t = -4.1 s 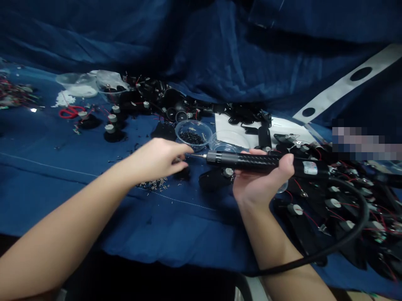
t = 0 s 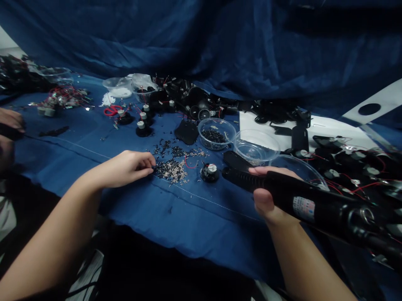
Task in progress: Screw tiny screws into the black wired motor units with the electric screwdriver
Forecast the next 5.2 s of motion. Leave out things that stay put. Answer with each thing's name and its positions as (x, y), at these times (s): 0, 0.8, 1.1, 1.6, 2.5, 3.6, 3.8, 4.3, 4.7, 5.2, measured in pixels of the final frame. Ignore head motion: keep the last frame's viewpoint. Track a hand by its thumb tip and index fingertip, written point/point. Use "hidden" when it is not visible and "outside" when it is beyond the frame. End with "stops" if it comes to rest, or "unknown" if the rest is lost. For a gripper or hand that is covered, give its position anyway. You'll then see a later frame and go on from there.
black electric screwdriver: (290, 196) (291, 196) (293, 190) (288, 190) (285, 189) (279, 186) (281, 188) (286, 192) (303, 195) (311, 194)
left hand: (154, 169)/(153, 169) (153, 169)/(154, 169) (164, 165)/(165, 167) (210, 183)/(208, 187) (206, 177)/(209, 176) (203, 177)/(206, 174) (205, 178)/(206, 178) (200, 174)/(203, 177) (189, 165)/(193, 168) (200, 179)/(200, 181)
right hand: (251, 188)/(250, 170) (247, 187)/(252, 171) (253, 182)/(254, 168) (254, 182)/(253, 171) (255, 180)/(254, 171) (248, 178)/(252, 172) (249, 179)/(251, 174) (254, 183)/(253, 173) (271, 185)/(264, 178) (282, 181)/(266, 175)

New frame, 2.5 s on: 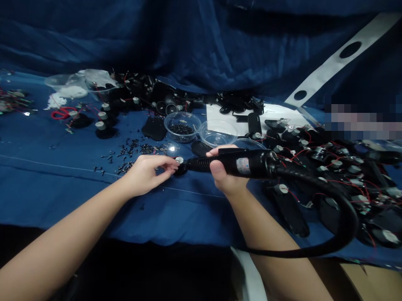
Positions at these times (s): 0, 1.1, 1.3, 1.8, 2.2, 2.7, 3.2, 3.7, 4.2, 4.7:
black electric screwdriver: (232, 165) (229, 164) (229, 164) (232, 167) (243, 167) (249, 164) (245, 162) (323, 210) (316, 233) (263, 172)
left hand: (174, 169)/(178, 168) (174, 170)/(177, 167) (176, 171)/(178, 171) (170, 168)/(175, 170) (156, 161)/(162, 163) (171, 173)/(173, 175) (172, 172)/(171, 175) (171, 173)/(169, 174) (170, 175)/(172, 174) (156, 164)/(156, 165)
right hand: (208, 161)/(211, 155) (202, 161)/(209, 156) (203, 161)/(208, 157) (206, 165)/(209, 157) (219, 164)/(217, 159) (227, 158)/(219, 157) (228, 155)/(224, 158) (343, 207)/(297, 191) (305, 222)/(286, 206) (252, 157)/(242, 159)

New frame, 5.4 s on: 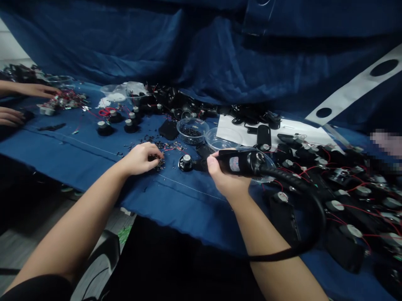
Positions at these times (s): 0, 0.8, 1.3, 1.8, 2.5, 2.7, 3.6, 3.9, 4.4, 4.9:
black electric screwdriver: (227, 164) (240, 167) (271, 167) (309, 171) (312, 177) (309, 177) (314, 173) (314, 172) (314, 170) (307, 168)
tiny screw: hidden hidden (173, 152) (212, 155) hidden hidden hidden hidden hidden (213, 158)
left hand: (159, 161)/(163, 160) (165, 160)/(163, 164) (173, 155)/(168, 151) (214, 155)/(209, 154) (213, 166)/(204, 164) (213, 166)/(205, 164) (175, 155)/(184, 151) (175, 156)/(177, 157) (173, 162)/(172, 160) (190, 173)/(194, 174)
right hand: (205, 155)/(210, 158) (218, 159)/(224, 171) (274, 152)/(260, 157) (339, 160)/(283, 151) (320, 164)/(283, 163) (314, 163)/(282, 162) (329, 160)/(290, 160) (328, 158)/(293, 158) (325, 158)/(293, 156) (336, 156)/(295, 156)

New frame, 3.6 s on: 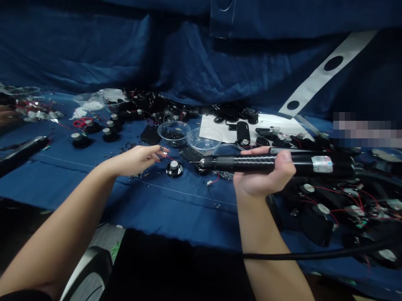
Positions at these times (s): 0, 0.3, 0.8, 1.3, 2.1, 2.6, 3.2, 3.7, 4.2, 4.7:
black electric screwdriver: (276, 164) (277, 163) (277, 161) (273, 160) (264, 161) (261, 160) (258, 160) (258, 161) (255, 159) (243, 162)
round black motor unit with red wire: (174, 169) (174, 169) (174, 169) (174, 167) (175, 166) (175, 164) (175, 164) (176, 163) (177, 164) (189, 170)
tiny screw: hidden hidden hidden (191, 160) (186, 165) (185, 166) (185, 168) (184, 170) (186, 170) hidden
left hand: (156, 161)/(167, 156) (157, 162)/(161, 162) (155, 169)/(155, 167) (174, 178)/(178, 178) (169, 174)/(175, 171) (169, 170)/(172, 170) (169, 170)/(174, 170) (168, 167)/(173, 169) (172, 174)/(176, 171) (186, 179)/(186, 178)
right hand: (286, 151)/(257, 154) (286, 150)/(260, 153) (285, 149)/(260, 151) (293, 147)/(262, 150) (276, 145)/(252, 148) (271, 147)/(249, 150) (264, 146)/(246, 150) (262, 146)/(245, 150) (259, 145)/(245, 150) (218, 154)/(221, 158)

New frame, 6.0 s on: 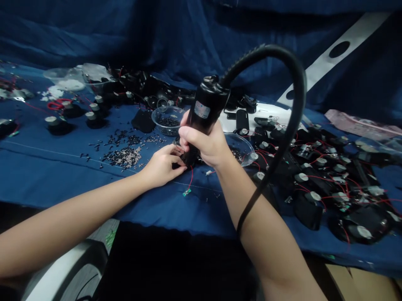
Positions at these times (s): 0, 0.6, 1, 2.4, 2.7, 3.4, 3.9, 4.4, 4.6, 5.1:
black electric screwdriver: (201, 117) (258, 114) (257, 135) (234, 143) (247, 150) (331, 193) (245, 154) (249, 150) stops
round black motor unit with red wire: (185, 159) (192, 164) (187, 167) (187, 167) (187, 167) (187, 167) (187, 167) (187, 167) (187, 167) (192, 172)
black oblong plastic housing: (144, 120) (144, 120) (144, 120) (146, 117) (134, 109) (156, 148) (163, 158) (170, 168) (170, 169) (176, 170)
left hand: (185, 166)/(184, 167) (187, 169)/(186, 165) (147, 140)/(150, 140) (151, 127)/(142, 122) (131, 106)/(132, 110) (158, 163)/(168, 147) (167, 170)/(171, 153) (173, 180)/(182, 165) (172, 181)/(179, 166) (182, 182)/(184, 168)
right hand: (171, 129)/(183, 126) (240, 110)/(224, 105) (241, 132)/(236, 125) (214, 143)/(215, 135) unknown

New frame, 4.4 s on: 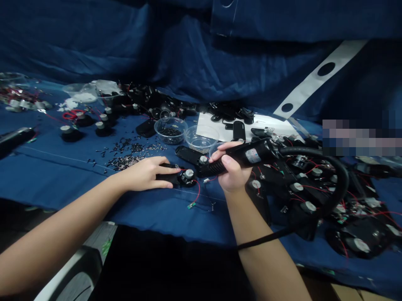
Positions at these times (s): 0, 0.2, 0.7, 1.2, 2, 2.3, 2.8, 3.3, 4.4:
black electric screwdriver: (239, 159) (239, 159) (239, 160) (239, 159) (239, 159) (239, 159) (238, 158) (263, 162) (261, 159)
black oblong plastic housing: (170, 174) (169, 176) (176, 177) (178, 177) (176, 172) (177, 174) (178, 177) (174, 177) (174, 177)
left hand: (172, 185)/(181, 171) (171, 186)/(178, 172) (181, 188)/(183, 175) (182, 188)/(184, 175) (173, 182)/(180, 173) (176, 185)/(183, 175) (177, 186)/(186, 176) (147, 151)/(152, 148) (130, 170)/(130, 174)
right hand: (222, 154)/(221, 149) (222, 155)/(221, 149) (220, 156)/(219, 150) (219, 155)/(219, 150) (217, 156)/(217, 151) (218, 156)/(216, 151) (219, 156)/(217, 150) (255, 154)/(241, 148) (254, 150)/(240, 147)

